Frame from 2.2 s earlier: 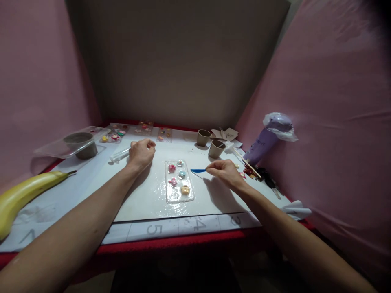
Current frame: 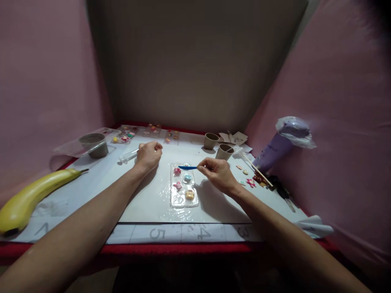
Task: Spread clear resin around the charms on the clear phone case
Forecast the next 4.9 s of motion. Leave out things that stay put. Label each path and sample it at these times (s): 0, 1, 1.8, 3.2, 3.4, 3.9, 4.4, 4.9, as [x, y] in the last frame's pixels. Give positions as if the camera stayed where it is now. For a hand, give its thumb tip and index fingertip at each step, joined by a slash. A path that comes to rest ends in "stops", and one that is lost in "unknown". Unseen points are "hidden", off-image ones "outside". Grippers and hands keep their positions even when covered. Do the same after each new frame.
right hand: [200, 167]/[199, 172] [195, 168]/[192, 170] [194, 168]/[191, 169] [198, 169]/[194, 169] [199, 169]/[195, 170] [199, 169]/[195, 170] [198, 169]/[194, 169] [197, 168]/[193, 167]

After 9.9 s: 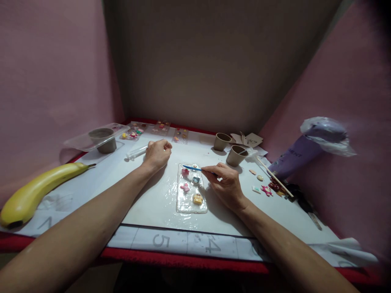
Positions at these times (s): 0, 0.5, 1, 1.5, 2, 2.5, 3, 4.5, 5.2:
blue plastic spatula: [196, 169] [197, 169] [212, 162] [217, 170] [219, 188] [218, 186] [223, 210] [239, 215] [222, 225]
right hand: [205, 171]/[200, 170] [205, 171]/[201, 170] [218, 165]/[215, 168] [225, 172]/[222, 174] [229, 187]/[225, 188] [228, 185]/[224, 187] [235, 206]/[230, 208] [251, 217]/[250, 220] [237, 227]/[234, 233]

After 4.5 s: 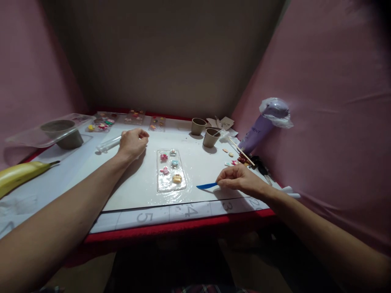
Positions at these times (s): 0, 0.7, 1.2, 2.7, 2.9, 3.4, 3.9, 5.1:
blue plastic spatula: [211, 186] [197, 196] [199, 186] [182, 158] [181, 155] [184, 161] [185, 161] [186, 148]
right hand: [219, 185]/[219, 188] [209, 195]/[207, 200] [206, 186]/[207, 190] [188, 159]/[188, 162] [190, 157]/[187, 160] [192, 161]/[188, 164] [194, 161]/[189, 164] [195, 151]/[191, 152]

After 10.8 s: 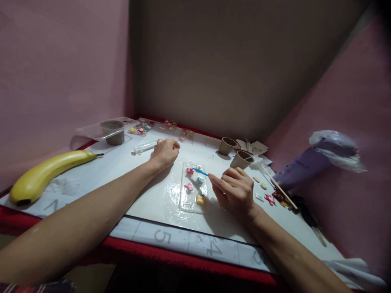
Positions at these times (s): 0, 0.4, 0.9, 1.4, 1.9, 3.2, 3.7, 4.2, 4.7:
right hand: [213, 179]/[210, 179] [212, 178]/[207, 177] [211, 178]/[208, 176] [212, 177]/[209, 176] [212, 177]/[209, 175] [215, 173]/[211, 174] [213, 172]/[211, 175] [214, 176]/[211, 178] [214, 170]/[215, 174]

